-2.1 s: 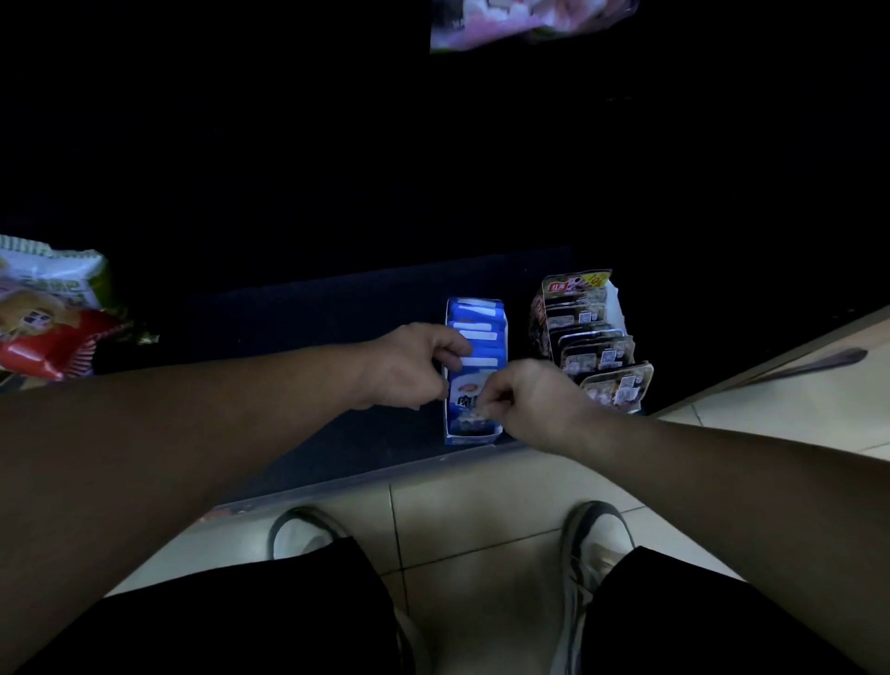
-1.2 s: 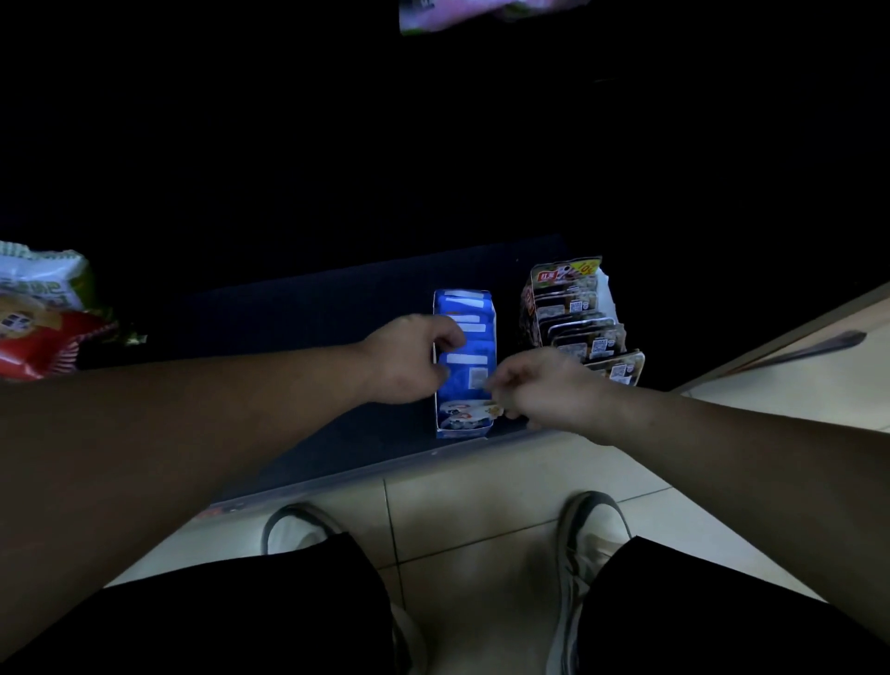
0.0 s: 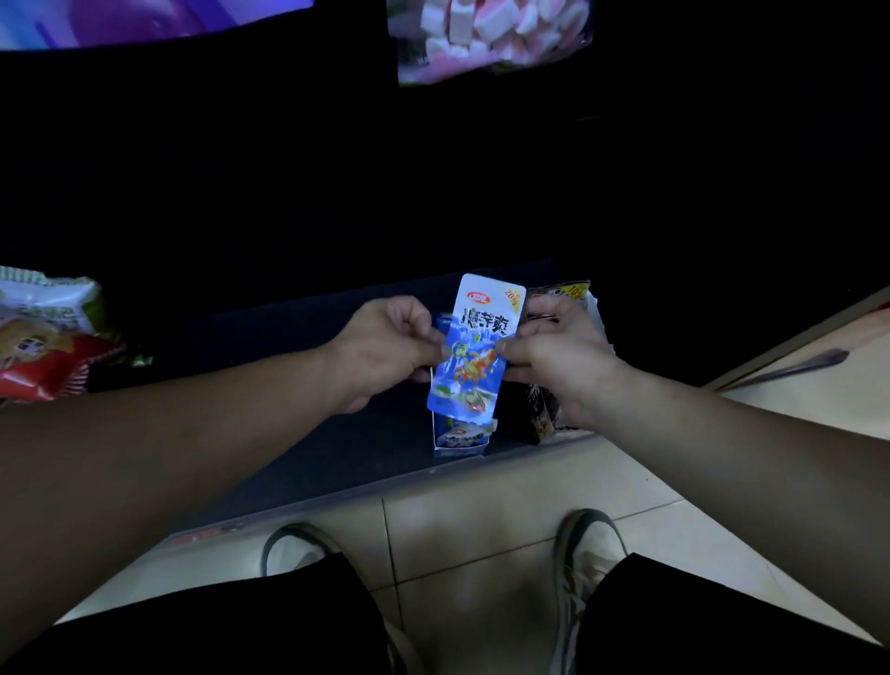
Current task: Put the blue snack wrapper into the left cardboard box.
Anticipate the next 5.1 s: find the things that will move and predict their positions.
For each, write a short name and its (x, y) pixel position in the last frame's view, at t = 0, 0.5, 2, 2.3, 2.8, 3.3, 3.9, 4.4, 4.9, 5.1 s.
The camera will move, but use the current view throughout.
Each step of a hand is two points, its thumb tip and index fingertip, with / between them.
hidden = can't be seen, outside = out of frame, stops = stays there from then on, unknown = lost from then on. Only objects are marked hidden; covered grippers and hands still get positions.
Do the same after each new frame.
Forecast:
blue snack packet: (476, 348) (472, 365) (464, 403) (464, 428) hidden hidden hidden hidden hidden hidden
blue snack packet: hidden hidden hidden (468, 398) (477, 396) (470, 369) (483, 359) (478, 371) (466, 402) (466, 402)
left hand: (439, 355)/(421, 337) (403, 376)/(411, 363) (424, 408)/(457, 376) (430, 380)/(444, 362) (467, 398)/(466, 359) (464, 368)/(462, 370) (450, 385)/(450, 377) (413, 381)/(428, 357) (443, 395)/(456, 346) (437, 419)/(459, 389)
right hand: (496, 342)/(515, 311) (504, 339)/(503, 339) (513, 408)/(483, 378) (504, 412)/(476, 389) (484, 385)/(477, 408) (485, 392)/(499, 381) (495, 360)/(500, 346) (491, 351)/(478, 347) (512, 382)/(486, 348) (522, 395)/(483, 360)

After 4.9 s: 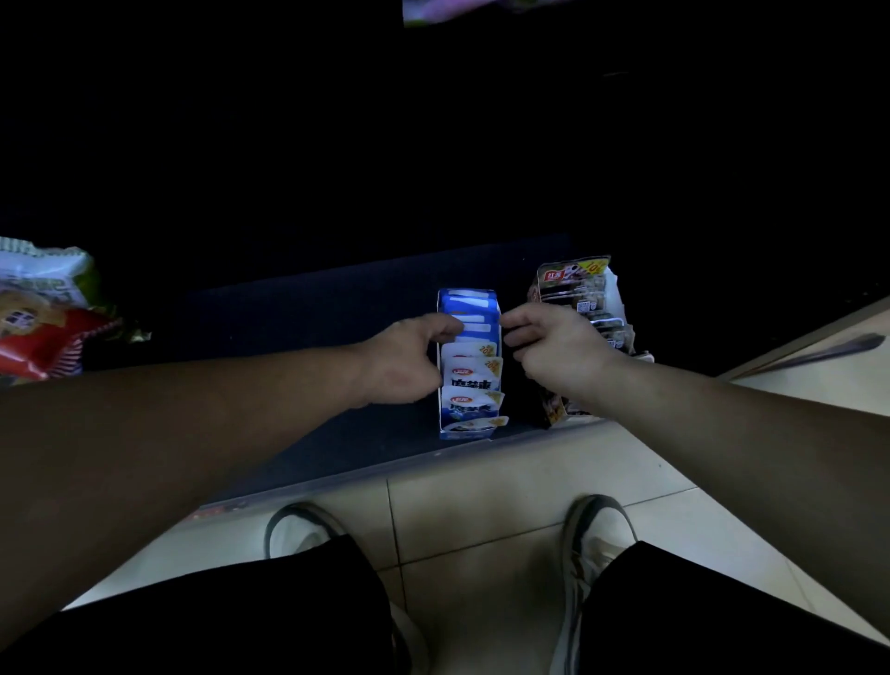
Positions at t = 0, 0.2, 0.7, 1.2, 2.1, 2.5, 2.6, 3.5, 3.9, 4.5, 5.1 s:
blue snack packet: hidden (473, 366) (473, 376) (473, 371) (464, 385) (451, 297) (470, 299) (471, 382) (471, 382) hidden hidden
blue snack packet: hidden hidden hidden hidden hidden hidden hidden (472, 352) (478, 365) (484, 326) (500, 316)
left hand: (449, 377)/(464, 325) (443, 402)/(467, 371) (455, 370)/(468, 345) (454, 370)/(451, 339) (450, 377)/(454, 342) (433, 307)/(445, 290) (440, 309)/(465, 290) (437, 355)/(463, 329) (463, 358)/(467, 363) (450, 302)/(465, 328) (437, 398)/(462, 383)
right hand: (524, 364)/(496, 327) (534, 378)/(493, 340) (498, 392)/(493, 363) (503, 387)/(483, 370) (486, 391)/(500, 365) (496, 341)/(506, 340) (502, 332)/(509, 335) (503, 383)/(479, 372) (506, 378)/(502, 358) (504, 344)/(517, 350) (503, 307)/(501, 307)

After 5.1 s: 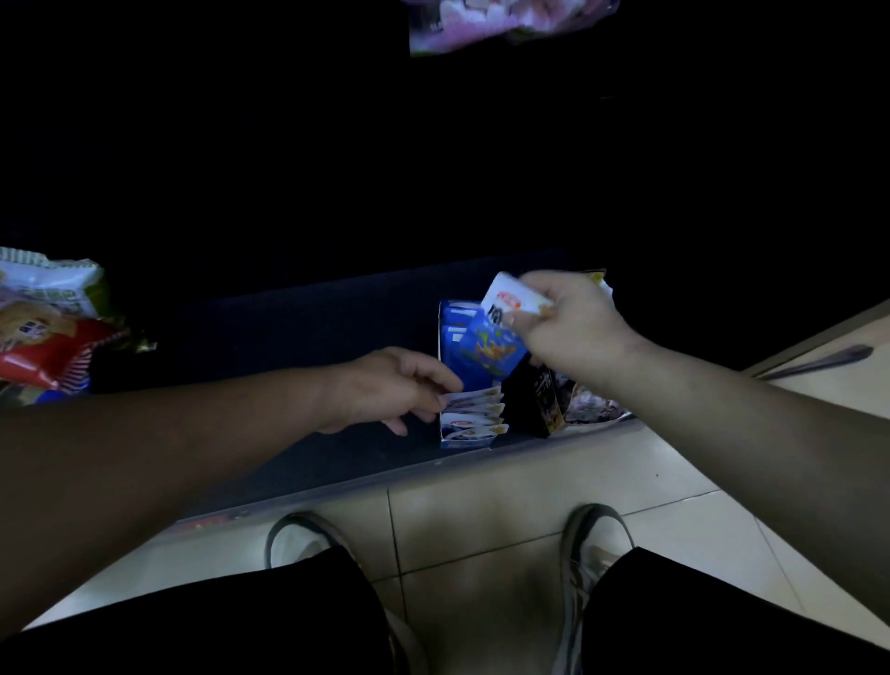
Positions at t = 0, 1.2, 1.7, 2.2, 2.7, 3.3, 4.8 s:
blue snack packet: (501, 327) (471, 388) hidden hidden hidden hidden hidden
blue snack packet: (459, 353) (459, 353) (468, 363) (480, 346) (475, 377) (499, 368) (475, 381)
left hand: (439, 406)/(464, 391) (430, 412)/(457, 392) (430, 416)/(461, 396) (435, 357)/(447, 370) (449, 375)/(470, 369) (456, 394)/(460, 374) (450, 385)/(460, 365)
right hand: (503, 318)/(501, 319) (478, 345)/(485, 323) (473, 362)/(480, 349) (498, 333)/(501, 336) (491, 370)/(489, 372) (495, 361)/(512, 333) (496, 366)/(478, 362)

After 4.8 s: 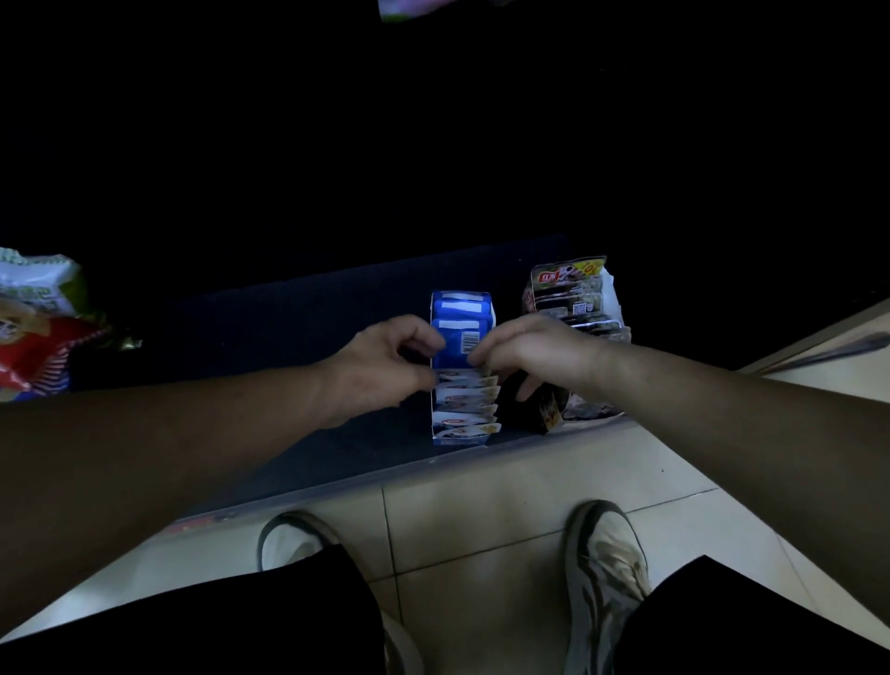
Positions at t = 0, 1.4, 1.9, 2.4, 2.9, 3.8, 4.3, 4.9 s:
blue snack packet: (462, 344) (460, 371) (477, 363) (470, 329) (462, 376) hidden hidden hidden
blue snack packet: hidden (459, 340) (459, 340) (459, 340) (459, 340) (465, 359) (463, 345) (452, 345)
left hand: (437, 382)/(448, 361) (440, 356)/(455, 366) (440, 390)/(458, 360) (419, 391)/(424, 375) (433, 326)/(448, 305) (458, 391)/(446, 322) (446, 380)/(436, 317) (449, 344)/(442, 344)
right hand: (488, 361)/(469, 357) (472, 369)/(477, 363) (474, 355)/(483, 333) (479, 328)/(480, 317) (480, 353)/(471, 355) (475, 347)/(477, 354) (479, 338)/(481, 325) (465, 322)/(469, 331)

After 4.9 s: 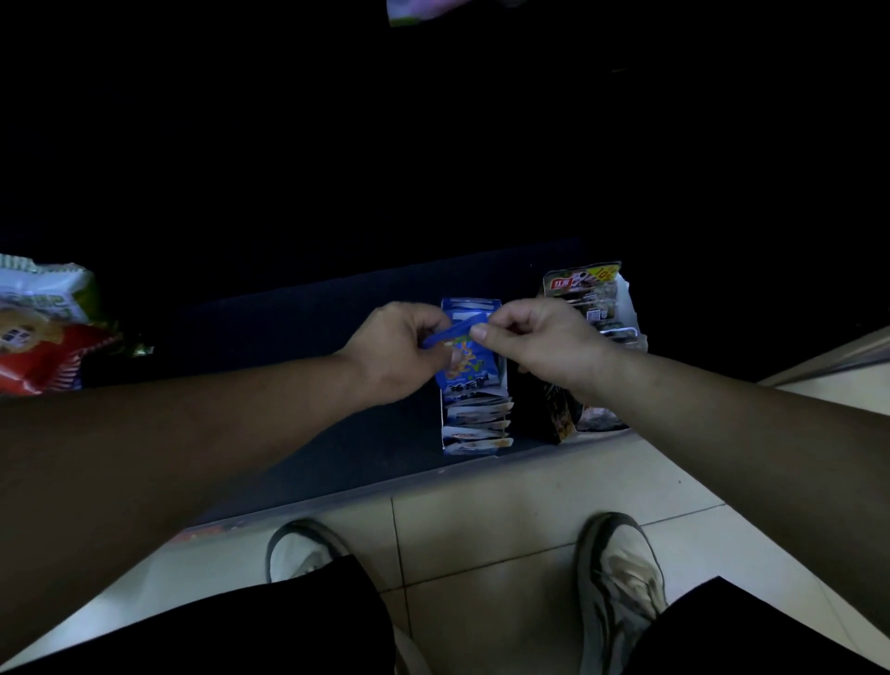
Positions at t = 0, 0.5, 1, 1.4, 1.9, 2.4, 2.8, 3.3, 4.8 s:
blue snack packet: (463, 355) (488, 326) (502, 309) (468, 367) (472, 358) (474, 390) hidden hidden hidden
blue snack packet: hidden hidden hidden hidden hidden (471, 348) (471, 348) (468, 350) (466, 378)
left hand: (460, 353)/(453, 354) (455, 358)/(457, 346) (437, 394)/(450, 376) (432, 381)/(434, 334) (441, 380)/(447, 339) (429, 391)/(462, 370) (420, 407)/(457, 372) (421, 402)/(452, 368) (450, 396)/(465, 364)
right hand: (476, 331)/(480, 339) (519, 290)/(519, 302) (522, 284)/(515, 257) (479, 359)/(458, 330) (482, 341)/(476, 305) (514, 317)/(494, 307) (484, 330)/(485, 312) (469, 341)/(462, 317) (484, 342)/(509, 337)

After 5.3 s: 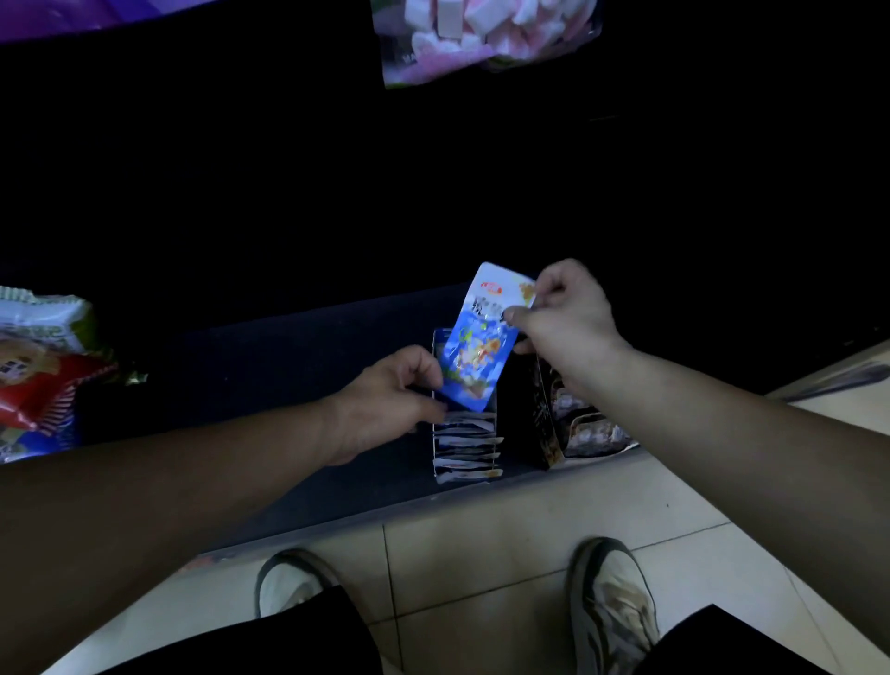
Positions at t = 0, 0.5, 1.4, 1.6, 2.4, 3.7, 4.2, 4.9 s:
blue snack packet: (487, 335) (463, 380) (456, 410) hidden hidden hidden hidden hidden
blue snack packet: hidden hidden hidden hidden hidden (423, 312) (495, 330) (463, 373)
left hand: (442, 416)/(439, 391) (425, 416)/(430, 398) (412, 429)/(446, 407) (416, 430)/(447, 406) (424, 396)/(425, 353) (413, 326)/(406, 304) (417, 355)/(423, 339) (443, 400)/(462, 349)
right hand: (514, 310)/(541, 287) (478, 362)/(468, 361) (478, 367)/(474, 350) (513, 385)/(496, 370) (478, 342)/(476, 347) (487, 305)/(481, 323) (520, 285)/(510, 284) (498, 338)/(483, 329)

